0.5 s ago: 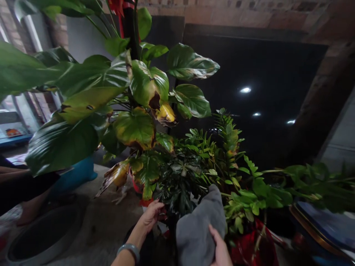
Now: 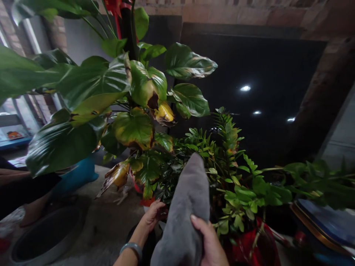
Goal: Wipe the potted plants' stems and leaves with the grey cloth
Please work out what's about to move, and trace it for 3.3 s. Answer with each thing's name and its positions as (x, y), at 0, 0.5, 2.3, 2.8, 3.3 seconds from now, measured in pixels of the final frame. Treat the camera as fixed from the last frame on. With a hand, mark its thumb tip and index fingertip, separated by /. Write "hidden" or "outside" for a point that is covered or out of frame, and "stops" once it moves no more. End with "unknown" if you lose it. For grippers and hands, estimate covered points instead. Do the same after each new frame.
grey cloth: (186, 216) (176, 219) hidden (190, 216) (189, 230)
right hand: (193, 216)/(192, 215) (178, 225)/(183, 217) (217, 226)/(213, 222) unknown

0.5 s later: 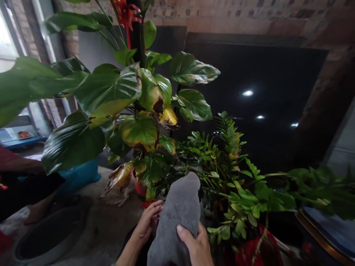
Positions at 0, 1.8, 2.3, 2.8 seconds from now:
grey cloth: (177, 222) hidden (192, 219) (191, 233)
right hand: (180, 228)/(185, 220) (219, 230)/(215, 227) unknown

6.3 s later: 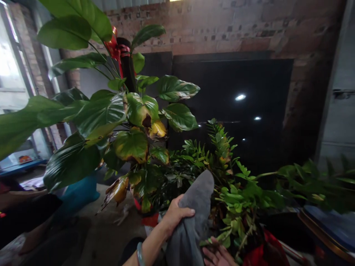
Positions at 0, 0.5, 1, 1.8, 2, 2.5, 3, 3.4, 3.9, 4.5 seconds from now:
grey cloth: (191, 220) (197, 224) (208, 221) (197, 247) (194, 223) (186, 222) (181, 226) (184, 240) (182, 247) (183, 244)
left hand: (193, 215)/(193, 202) (200, 215)/(200, 202) (213, 210)/(211, 197) (198, 241)/(197, 225) (199, 206)/(196, 194) (190, 216)/(191, 195) (183, 215)/(182, 196) (181, 245)/(185, 221) (173, 254)/(179, 229) (176, 251)/(179, 221)

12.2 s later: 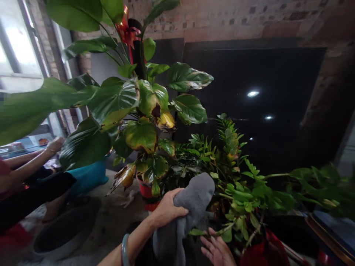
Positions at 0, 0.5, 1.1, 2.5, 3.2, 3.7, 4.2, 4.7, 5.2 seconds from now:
grey cloth: (184, 216) (179, 219) (180, 223) (172, 227) (170, 227) (169, 234) (170, 239) (175, 228) (183, 226)
left hand: (186, 216)/(190, 197) (182, 211)/(183, 193) (181, 224)/(185, 205) (173, 227)/(176, 210) (171, 224)/(173, 204) (164, 240)/(170, 222) (171, 239)/(170, 229) (175, 230)/(172, 224) (172, 221)/(176, 220)
right hand: (215, 236)/(209, 230) (217, 237)/(211, 230) (215, 237)/(210, 231) (216, 240)/(212, 234) (206, 243)/(204, 241) (202, 246)/(201, 243) unknown

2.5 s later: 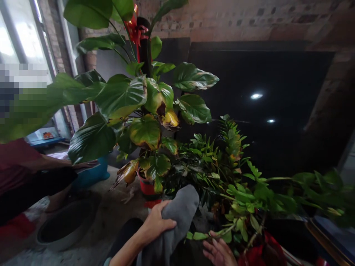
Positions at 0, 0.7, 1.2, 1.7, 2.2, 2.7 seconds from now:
grey cloth: (173, 224) (171, 224) (170, 230) (170, 235) (176, 225) (184, 224)
left hand: (174, 224)/(177, 207) (173, 220)/(175, 201) (165, 236)/(171, 219) (172, 235)/(171, 226) (176, 227)/(172, 221) (173, 218)/(177, 218)
right hand: (216, 239)/(212, 233) (206, 242)/(203, 240) (202, 244)/(201, 242) unknown

